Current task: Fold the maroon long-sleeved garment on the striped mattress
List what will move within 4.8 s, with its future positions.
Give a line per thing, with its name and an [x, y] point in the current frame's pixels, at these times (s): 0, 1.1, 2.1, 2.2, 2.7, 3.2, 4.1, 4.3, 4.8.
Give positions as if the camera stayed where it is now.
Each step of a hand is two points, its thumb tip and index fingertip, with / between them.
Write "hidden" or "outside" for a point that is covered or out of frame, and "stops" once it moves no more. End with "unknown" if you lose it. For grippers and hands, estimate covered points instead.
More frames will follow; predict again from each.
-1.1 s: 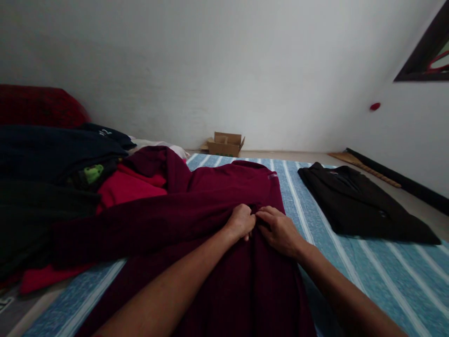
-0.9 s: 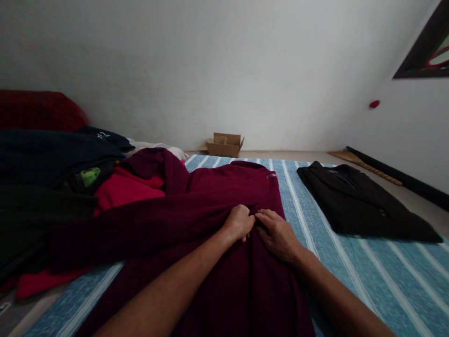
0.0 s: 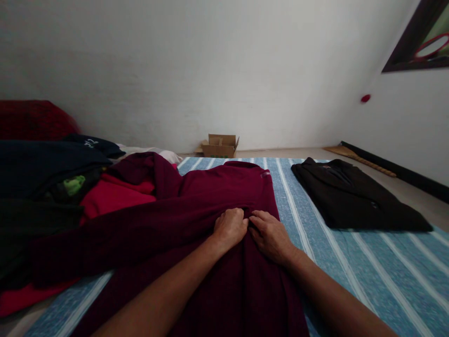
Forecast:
left hand: [245, 220]/[243, 221] [253, 224]/[249, 230] [251, 235]/[247, 238] [251, 232]/[245, 238] [233, 212]/[234, 210] [241, 212]/[242, 214] [243, 223]/[245, 228] [243, 225]/[246, 229] [238, 226]/[236, 226]
right hand: [252, 227]/[247, 225] [259, 225]/[249, 210] [258, 228]/[248, 212] [258, 227]/[247, 213] [258, 225]/[246, 213] [252, 226]/[244, 217] [258, 227]/[254, 230] [257, 224]/[251, 222] [256, 227]/[249, 223]

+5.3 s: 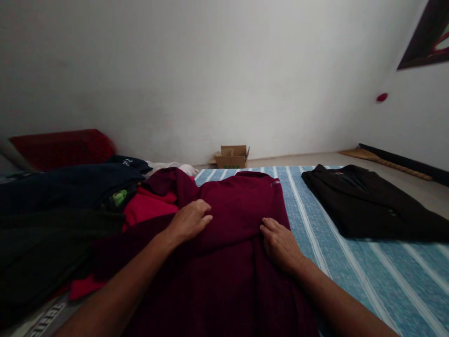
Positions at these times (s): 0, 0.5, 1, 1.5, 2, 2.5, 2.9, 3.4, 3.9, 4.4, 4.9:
maroon long-sleeved garment: [226, 245] [222, 250] [222, 254] [224, 255] [226, 254] [227, 251] [230, 256] [233, 258] [234, 262] [234, 264] [231, 255]
left hand: [209, 217]/[209, 216] [152, 223]/[147, 223] [159, 225]/[150, 229] [232, 273]/[231, 279] [300, 326]/outside [264, 272]/[260, 279] [233, 256]/[226, 252] [233, 251]/[232, 245] [249, 307]/[246, 284] outside/[260, 320] [224, 280]/[223, 276]

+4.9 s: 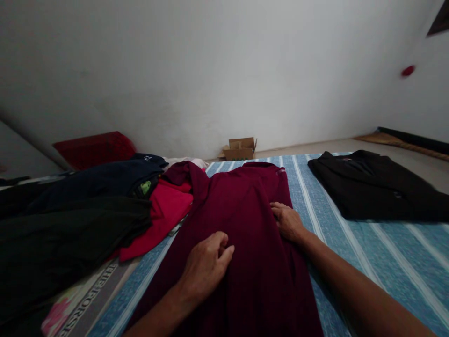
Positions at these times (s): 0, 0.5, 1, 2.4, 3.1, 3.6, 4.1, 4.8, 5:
maroon long-sleeved garment: [237, 232] [238, 225] [239, 218] [241, 220] [242, 235] [241, 244] [233, 258] [225, 277] [225, 278]
left hand: [231, 249]/[231, 247] [263, 198]/[263, 191] [255, 182]/[260, 184] [261, 183]/[262, 184] [268, 205]/[265, 198] unknown
right hand: [269, 217]/[263, 215] [267, 213]/[262, 216] [266, 209]/[259, 213] [274, 218]/[274, 223] [276, 217]/[274, 210] [277, 218]/[270, 209] [256, 234]/[254, 222] [230, 311]/[236, 267] [230, 309]/[237, 265]

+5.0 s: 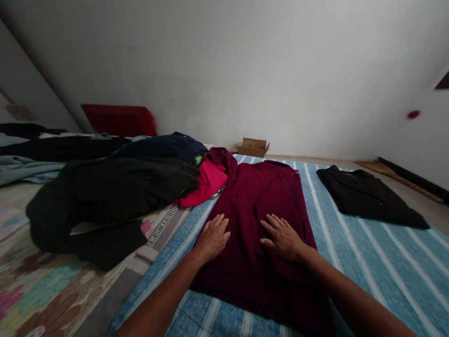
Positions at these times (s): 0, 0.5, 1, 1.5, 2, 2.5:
left hand: [228, 233]/[229, 221] [222, 236]/[222, 227] [212, 238]/[211, 229] [205, 240]/[202, 231] [200, 243]/[201, 232] [199, 246]/[204, 232]
right hand: [260, 240]/[261, 222] [251, 257]/[253, 236] [278, 233]/[273, 223] [247, 261]/[246, 254] [244, 252]/[242, 238] [239, 251]/[237, 235]

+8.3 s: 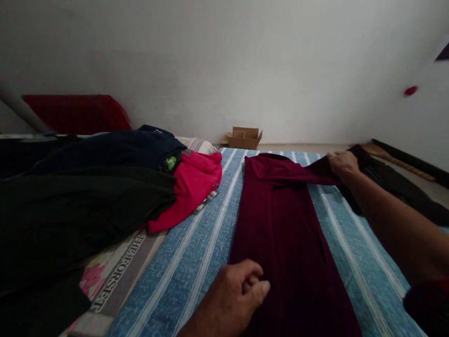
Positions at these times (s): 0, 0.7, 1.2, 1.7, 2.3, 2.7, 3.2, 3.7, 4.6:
maroon long-sleeved garment: [281, 229] [285, 252] [285, 255] [286, 253] [289, 252] [289, 249] [292, 251] [296, 263] [298, 263]
left hand: [266, 286]/[268, 286] outside/[226, 299] outside/[231, 300] outside/[229, 300] outside/[231, 303] outside/[233, 308] outside/[243, 332] outside [273, 301]/[268, 295]
right hand: [326, 148]/[325, 161] [280, 320]/[265, 314] outside/[270, 326] outside/[270, 327] outside/[271, 327] outside outside outside outside/[367, 335]

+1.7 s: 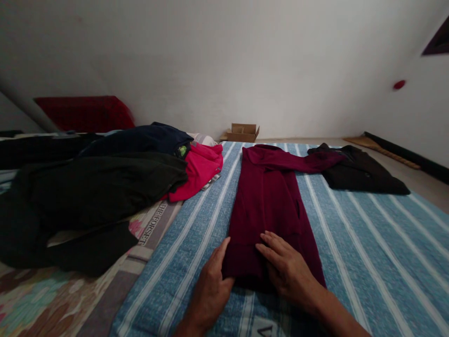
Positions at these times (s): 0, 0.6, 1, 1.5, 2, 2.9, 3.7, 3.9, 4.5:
left hand: [225, 278]/[229, 239] [224, 272]/[230, 240] [217, 275]/[231, 242] [222, 271]/[238, 253] [224, 281]/[242, 264] [257, 232]/[255, 232] [266, 243]/[259, 223] [267, 243]/[259, 224] [269, 248]/[260, 227]
right hand: [274, 265]/[255, 247] [266, 258]/[256, 249] [263, 275]/[251, 261] [264, 301]/[251, 282] [293, 292]/[280, 279] [316, 246]/[310, 239] [271, 201]/[269, 204] [261, 190]/[263, 195] [255, 189]/[261, 193]

